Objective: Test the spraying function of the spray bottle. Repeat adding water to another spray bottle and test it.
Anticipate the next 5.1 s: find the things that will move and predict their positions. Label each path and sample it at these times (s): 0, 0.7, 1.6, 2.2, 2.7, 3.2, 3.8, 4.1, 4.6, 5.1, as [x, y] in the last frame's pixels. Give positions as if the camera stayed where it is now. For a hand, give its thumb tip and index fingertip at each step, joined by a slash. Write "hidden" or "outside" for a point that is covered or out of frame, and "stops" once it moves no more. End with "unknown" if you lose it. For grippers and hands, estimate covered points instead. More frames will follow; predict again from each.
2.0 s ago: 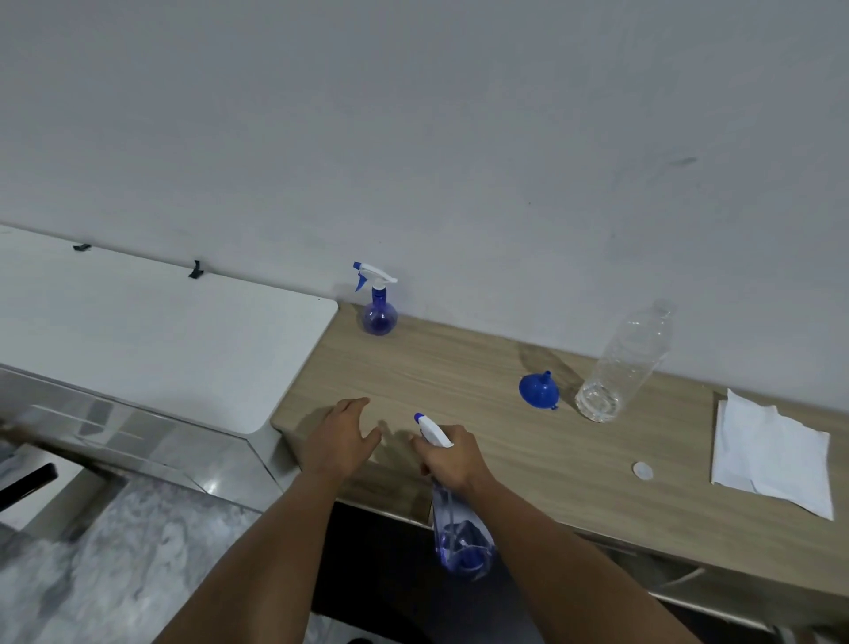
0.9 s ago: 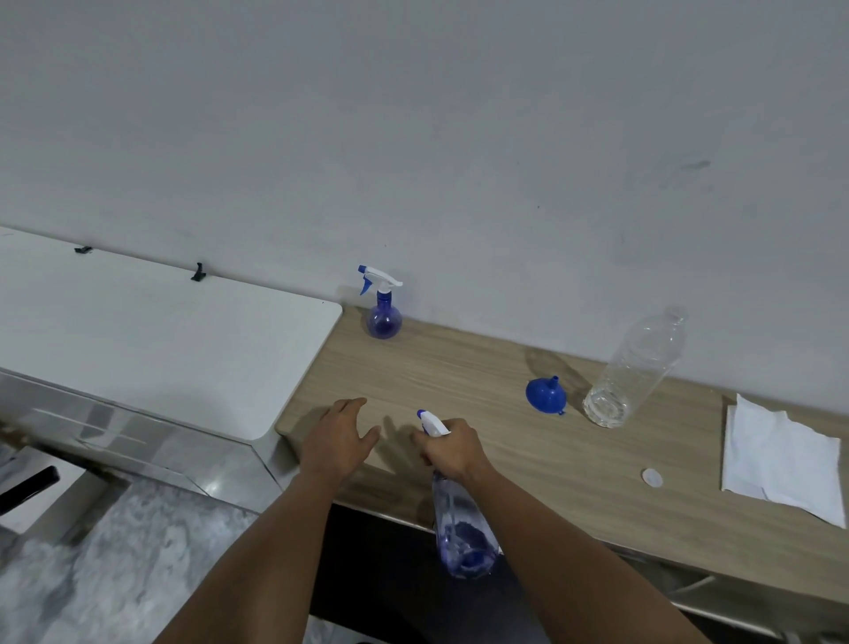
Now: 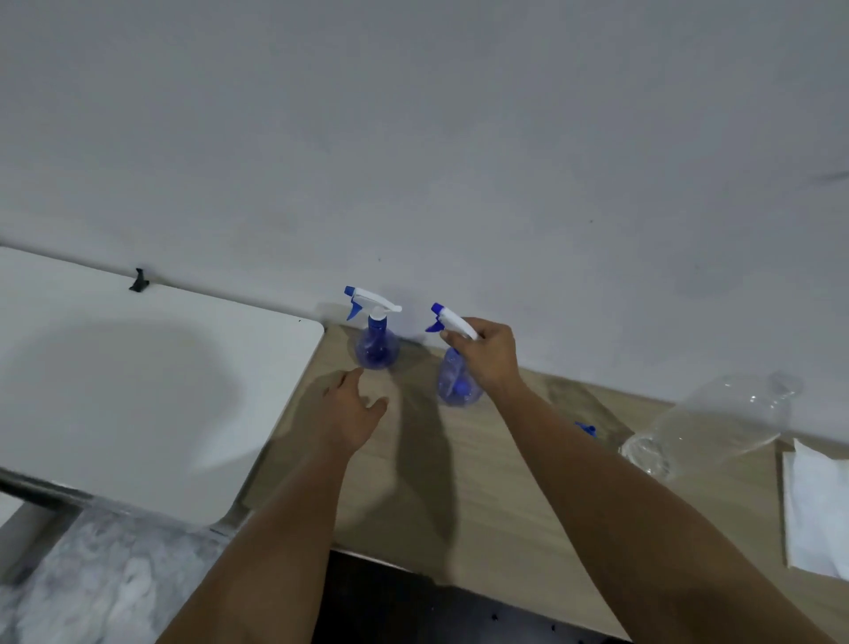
tall blue spray bottle: [458, 370] [438, 343] stops
round blue spray bottle: [377, 345] [377, 348] [471, 493] [591, 538] [585, 525] [584, 525] [580, 526] [579, 527] [592, 522] [579, 523]
white and blue spray head with tube: [373, 301] [370, 305] [484, 442] [613, 507] [623, 495] [626, 499] [621, 498] [621, 497] [677, 433] [695, 449]
left hand: [387, 398]/[362, 373] [388, 341]/[379, 352] [461, 493]/[474, 495] [583, 533]/[590, 525] [586, 519]/[585, 507] [600, 525]/[586, 511] [585, 527]/[586, 512] [588, 527]/[587, 517] [625, 533]/[588, 523] [602, 538]/[584, 524]
right hand: [446, 338]/[448, 334] [429, 316]/[451, 290] [463, 485]/[480, 460] [590, 527]/[607, 512] [593, 510]/[610, 505] [597, 517]/[615, 502] [608, 521]/[608, 492] [605, 521]/[609, 489] [653, 464]/[653, 453] [686, 477]/[680, 473]

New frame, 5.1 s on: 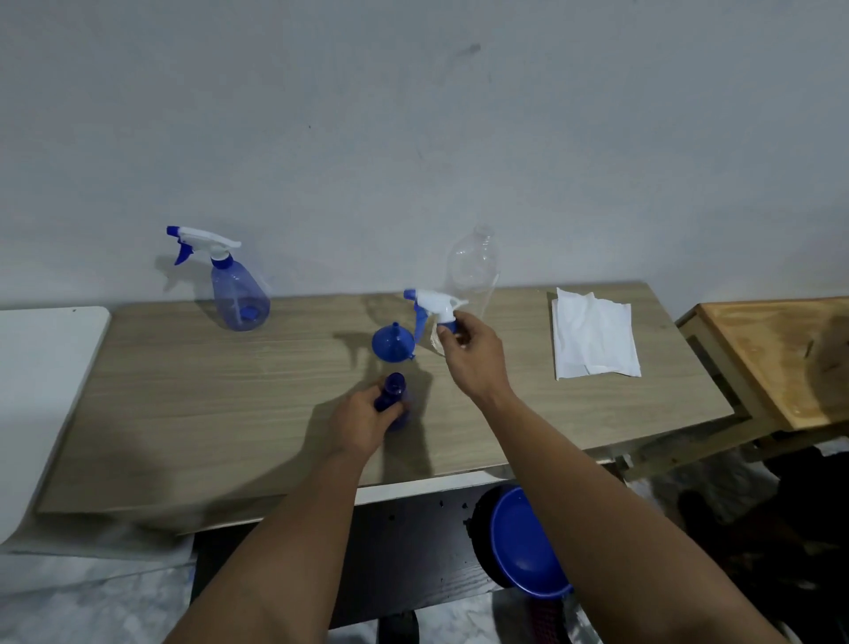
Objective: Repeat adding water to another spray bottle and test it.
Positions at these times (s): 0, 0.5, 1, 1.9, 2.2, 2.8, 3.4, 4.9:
white and blue spray head with tube: [435, 304] [431, 384] stops
blue funnel: [393, 343] [393, 343] [393, 342] [377, 328] [383, 317] [379, 350] [390, 370] [372, 364]
clear plastic water bottle: [470, 279] [470, 279] [470, 279] [470, 279] [470, 279] [470, 279] [470, 279] [458, 337]
left hand: [406, 405]/[394, 401] [402, 404]/[389, 382] [390, 403]/[379, 382] [392, 402]/[382, 394] [396, 403]/[384, 395] [399, 409]/[391, 403] [391, 408]/[388, 401] [385, 401]/[377, 398]
right hand: [442, 330]/[441, 329] [438, 395]/[442, 398] [403, 345]/[407, 328] [361, 327]/[378, 306] [367, 314]/[386, 295] [372, 375]/[393, 348] [370, 406]/[403, 346] [425, 343]/[424, 287]

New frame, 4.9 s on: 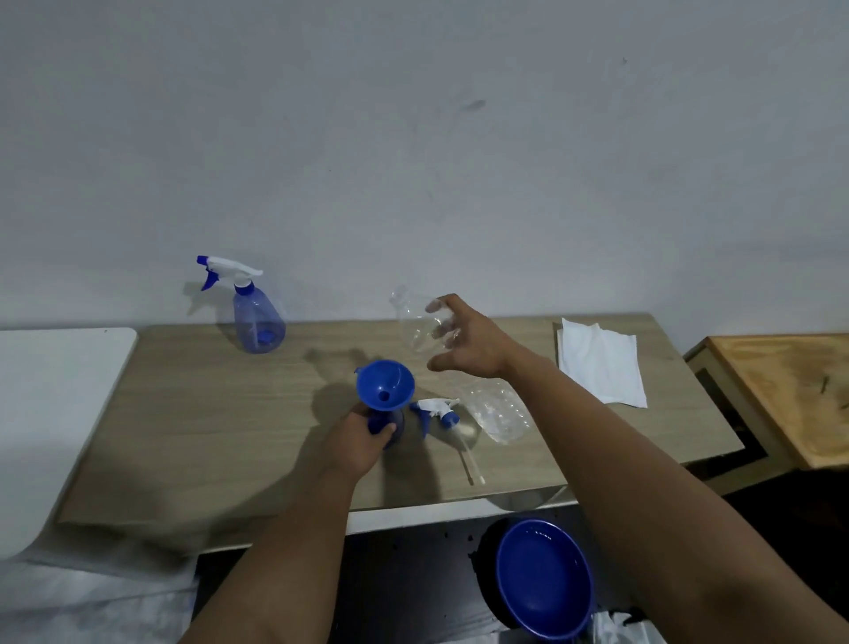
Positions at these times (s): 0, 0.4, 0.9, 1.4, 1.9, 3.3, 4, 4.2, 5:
clear plastic water bottle: [462, 364] [471, 399] [480, 401] [488, 398] [497, 396] [502, 397] [480, 409] [478, 374] [450, 324]
right hand: [430, 368]/[430, 315] [442, 409]/[430, 358] [454, 418]/[436, 364] [462, 419]/[439, 368] [462, 425]/[437, 371] [465, 427]/[440, 368] [448, 418]/[442, 356] [447, 369]/[464, 314] [431, 349]/[487, 299]

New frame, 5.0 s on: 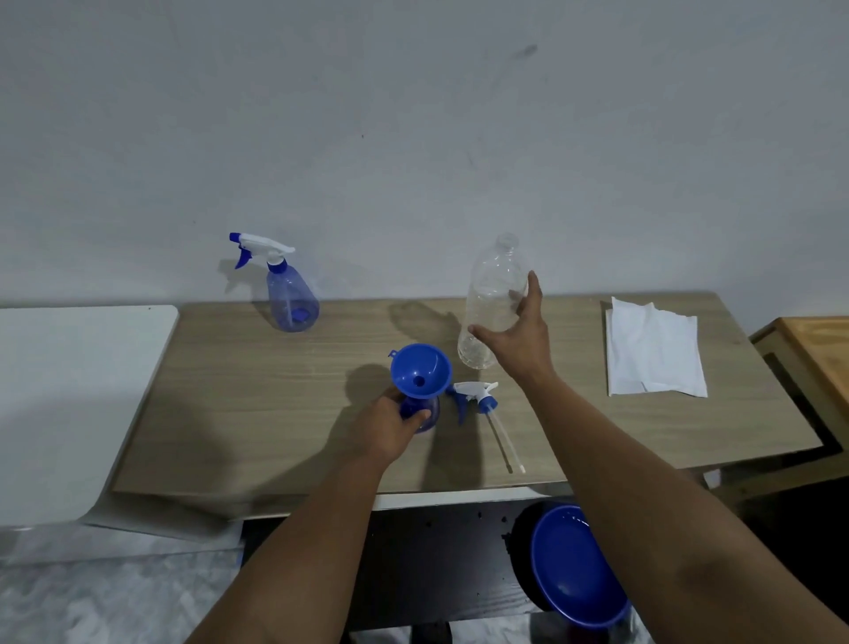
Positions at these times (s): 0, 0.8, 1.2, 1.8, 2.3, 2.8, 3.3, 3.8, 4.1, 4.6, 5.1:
round blue spray bottle: [421, 410] [421, 416] [414, 412] [411, 411] [410, 410] [416, 415] [417, 416] [417, 416] [416, 422] [410, 423] [405, 423]
white and blue spray head with tube: [474, 392] [474, 392] [474, 392] [474, 392] [474, 392] [469, 391] [445, 275] [408, 345] [409, 382] stops
blue funnel: [421, 370] [410, 368] [431, 318] [423, 349] [415, 362] stops
left hand: [427, 411]/[414, 401] [425, 416]/[420, 396] [425, 422]/[416, 403] [416, 418]/[405, 388] [417, 417]/[407, 389] [423, 424]/[412, 396] [429, 423]/[419, 402] [425, 424]/[418, 402] [414, 428]/[403, 424] [413, 423]/[406, 413] [412, 425]/[414, 411]
right hand: [471, 330]/[533, 276] [404, 407]/[415, 349] [417, 343]/[445, 307] [409, 369]/[435, 342] [416, 373]/[443, 347] [488, 403]/[496, 403] [447, 300]/[442, 297] [416, 363]/[415, 352] [417, 404]/[419, 383] [405, 404]/[416, 388] [402, 405]/[419, 388]

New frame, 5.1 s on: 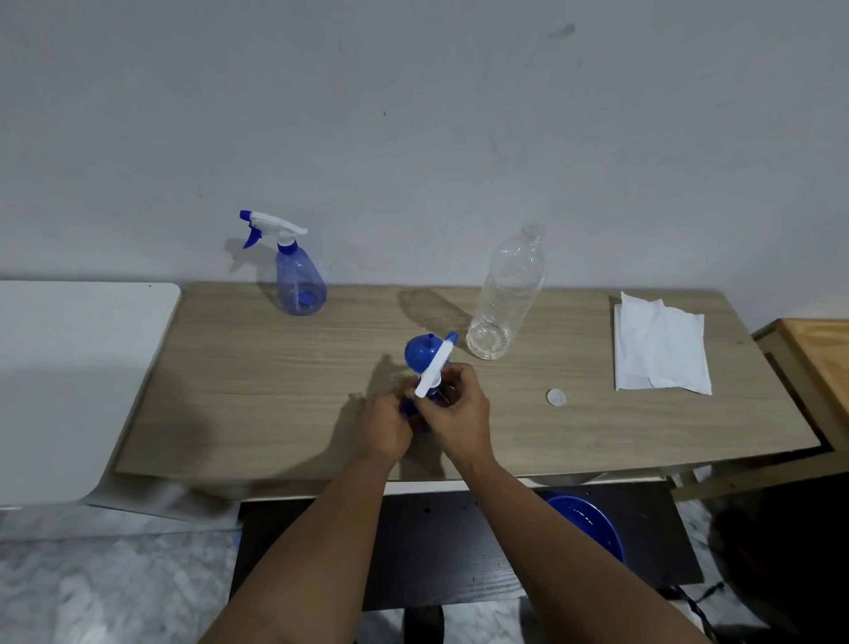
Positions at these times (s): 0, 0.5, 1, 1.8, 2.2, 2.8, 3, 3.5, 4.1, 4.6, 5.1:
round blue spray bottle: [415, 412] [413, 408] [416, 407] [426, 429] [415, 452] [377, 524] [372, 519] [378, 517] [318, 445] [219, 304] [223, 303]
white and blue spray head with tube: [435, 368] [437, 366] [437, 368] [458, 377] [400, 378] [315, 452] [320, 443] [329, 438] [260, 367] [162, 239] [189, 251]
left hand: [424, 414]/[425, 400] [414, 415]/[419, 400] [420, 411]/[418, 397] [434, 452]/[426, 427] [323, 444]/[300, 400] [243, 471]/[210, 433] [242, 470]/[212, 432] [243, 466]/[213, 432] [263, 442]/[225, 401] [225, 322]/[206, 302] [209, 309]/[205, 299]
right hand: [415, 394]/[433, 377] [414, 388]/[435, 379] [417, 388]/[423, 385] [434, 393]/[451, 363] [384, 387]/[376, 378] [284, 434]/[316, 470] [297, 419]/[320, 465] [304, 415]/[327, 460] [260, 369]/[281, 380] [176, 268]/[184, 238] [202, 273]/[217, 257]

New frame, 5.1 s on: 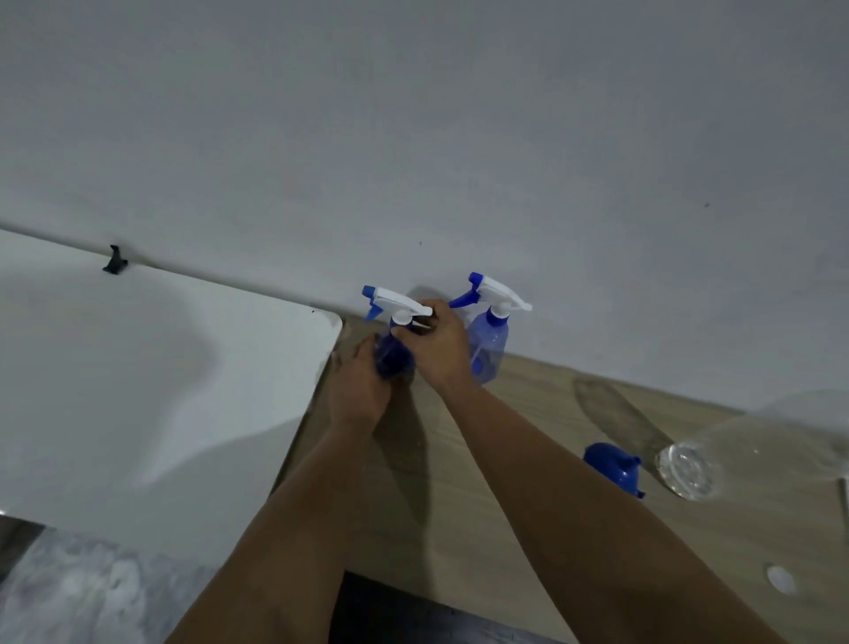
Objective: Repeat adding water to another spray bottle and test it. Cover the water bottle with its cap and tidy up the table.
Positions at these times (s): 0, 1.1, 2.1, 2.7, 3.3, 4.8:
clear plastic water bottle: [763, 449] [763, 449] [773, 444] [768, 445] [763, 451] [787, 455]
small white bottle cap: [780, 579] [780, 579] outside outside outside outside
left hand: [388, 365]/[381, 349] [707, 513]/[663, 446] [844, 509]/[779, 444] [829, 508]/[769, 438] [820, 504]/[760, 438] [678, 519]/[626, 449]
right hand: [398, 327]/[413, 311] [742, 563]/[727, 541] outside outside outside [763, 488]/[833, 456]

